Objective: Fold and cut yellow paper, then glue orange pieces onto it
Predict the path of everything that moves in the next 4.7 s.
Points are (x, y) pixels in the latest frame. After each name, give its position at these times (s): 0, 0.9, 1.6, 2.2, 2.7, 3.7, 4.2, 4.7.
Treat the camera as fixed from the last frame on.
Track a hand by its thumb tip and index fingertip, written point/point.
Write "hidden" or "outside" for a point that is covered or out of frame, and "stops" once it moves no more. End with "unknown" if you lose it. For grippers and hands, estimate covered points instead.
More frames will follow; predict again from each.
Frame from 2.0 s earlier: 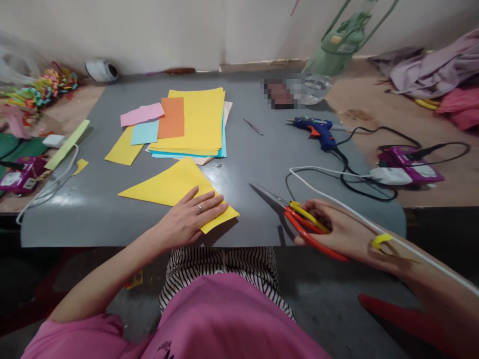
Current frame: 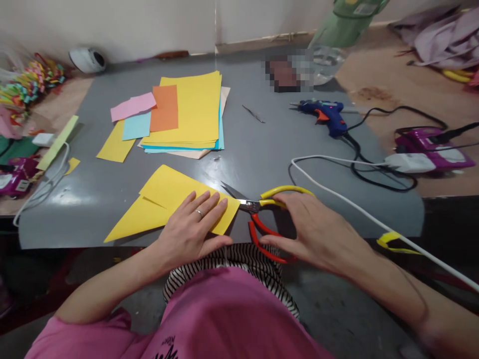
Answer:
red and yellow handled scissors: (253, 207) (248, 200) (238, 191) (239, 191) (242, 192) (238, 188) (236, 188) (242, 191)
left hand: (227, 238)/(225, 201) (213, 258)/(215, 205) (214, 258)/(214, 202) (191, 244)/(186, 198) (191, 244)/(187, 199) (190, 245)/(187, 198) (191, 249)/(193, 201) (190, 251)/(193, 201)
right hand: (263, 234)/(269, 201) (252, 217)/(262, 195) (235, 208)/(249, 186) (249, 206)/(251, 184) (259, 189)/(261, 193) (249, 185)/(254, 188) (246, 186)/(250, 188) (251, 187)/(257, 191)

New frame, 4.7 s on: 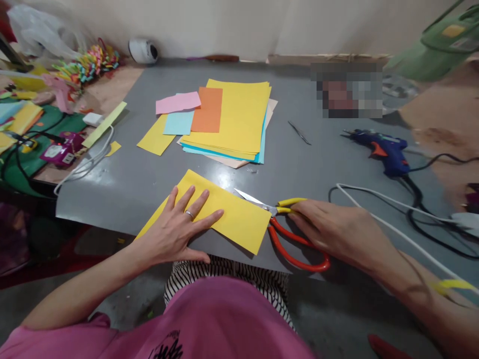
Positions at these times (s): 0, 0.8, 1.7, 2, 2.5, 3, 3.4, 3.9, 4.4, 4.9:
red and yellow handled scissors: (275, 212) (266, 206) (258, 200) (255, 198) (267, 199) (288, 207) (292, 208) (274, 208) (256, 199) (252, 196)
folded yellow paper triangle: (195, 197) (190, 198) (190, 197) (191, 196) (191, 196) (200, 196) (208, 201) (209, 199) (198, 196) (199, 200)
left hand: (208, 261)/(221, 211) (213, 269)/(229, 218) (213, 264)/(226, 214) (205, 259)/(211, 203) (209, 249)/(211, 204) (220, 232)/(222, 209) (215, 209)/(217, 210) (210, 207)/(216, 211) (222, 236)/(223, 214) (208, 249)/(212, 203)
right hand: (288, 212)/(290, 216) (281, 205)/(281, 206) unknown

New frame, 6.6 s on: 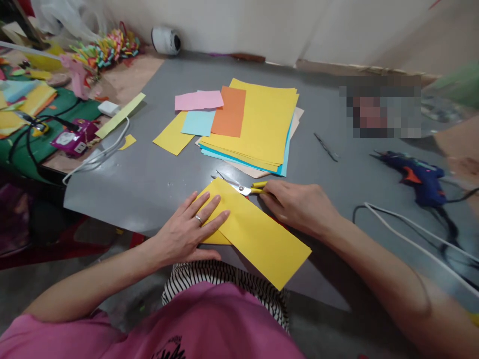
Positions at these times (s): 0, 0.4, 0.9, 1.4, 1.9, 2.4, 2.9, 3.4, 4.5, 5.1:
red and yellow handled scissors: (251, 190) (255, 187) (312, 167) (335, 159) stops
folded yellow paper triangle: (213, 211) (213, 209) (232, 183) (227, 185) (229, 186) (227, 186) (225, 186) (230, 191) (311, 177) (293, 196)
yellow rectangular paper strip: hidden (261, 233) (261, 233) (269, 207) (296, 158) (325, 130) (319, 128) stops
left hand: (221, 257)/(228, 212) (218, 254)/(227, 212) (242, 214)/(246, 187) (225, 202)/(226, 163) (218, 197)/(210, 153) (216, 186)/(207, 165) (215, 182)/(210, 165) (224, 182)/(219, 163) (300, 186)/(312, 150) (267, 214)/(277, 211)
right hand: (268, 194)/(271, 198) (273, 190)/(273, 192) (337, 174)/(334, 176) (271, 205)/(272, 193) (322, 153)/(320, 153) (343, 133)/(351, 124) (279, 195)/(279, 186) (285, 185)/(282, 177) (319, 182)/(334, 150) (303, 187)/(289, 167)

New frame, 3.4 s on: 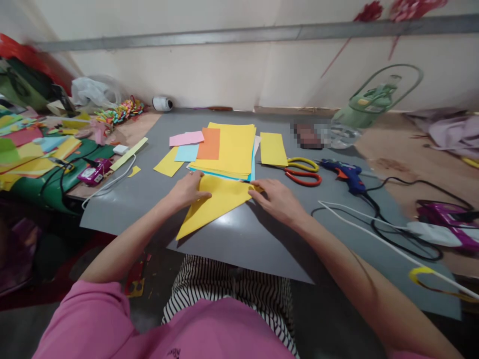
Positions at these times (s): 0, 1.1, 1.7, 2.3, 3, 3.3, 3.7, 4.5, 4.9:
folded yellow paper triangle: (213, 200) (258, 178) (256, 195) (247, 193) (248, 196) (247, 193) (243, 197) stops
left hand: (208, 193)/(203, 180) (252, 185)/(253, 161) (240, 211)/(248, 209) (250, 214)/(243, 214) (240, 208)/(236, 211) (245, 208)/(242, 212) (235, 210)/(233, 213) (195, 200)/(199, 198) (244, 216)/(240, 219)
right hand: (251, 190)/(250, 185) (263, 181)/(269, 161) (260, 187)/(251, 176) (262, 217)/(261, 212) (263, 212)/(265, 213) (257, 210)/(257, 214) (282, 214)/(279, 214) (261, 220)/(264, 224) (260, 220)/(263, 223)

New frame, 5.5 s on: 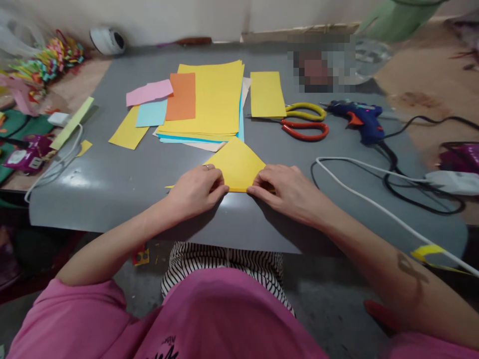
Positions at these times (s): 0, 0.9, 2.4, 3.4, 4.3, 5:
folded yellow paper triangle: (237, 167) (227, 168) (233, 172) stops
white cable: (352, 191) (352, 191) (352, 191) (352, 191) (390, 193) (418, 190)
left hand: (224, 184)/(217, 189) (170, 181)/(163, 186) (252, 240)/(244, 192) stops
right hand: (249, 186)/(257, 191) (249, 184)/(258, 190) (284, 180)/(287, 188) (283, 177)/(284, 162) (374, 187)/(373, 190) (404, 183)/(418, 186)

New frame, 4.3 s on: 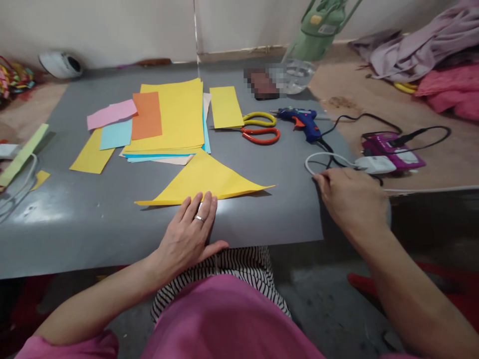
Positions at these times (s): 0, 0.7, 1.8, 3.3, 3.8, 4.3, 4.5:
folded yellow paper triangle: (204, 182) (203, 182) (199, 180) (196, 171) stops
white cable: (329, 179) (349, 174) (311, 188) stops
left hand: (228, 241)/(217, 198) (227, 241)/(216, 199) (227, 239)/(216, 199) (212, 235)/(189, 188) (170, 229)/(150, 190) (165, 225)/(151, 190) (167, 212)/(158, 183)
right hand: (319, 176)/(321, 179) (340, 170)/(350, 170) (221, 156)/(213, 147) (219, 179)/(227, 182) (232, 177)/(237, 179) (249, 178)/(252, 181) (246, 180)/(250, 183)

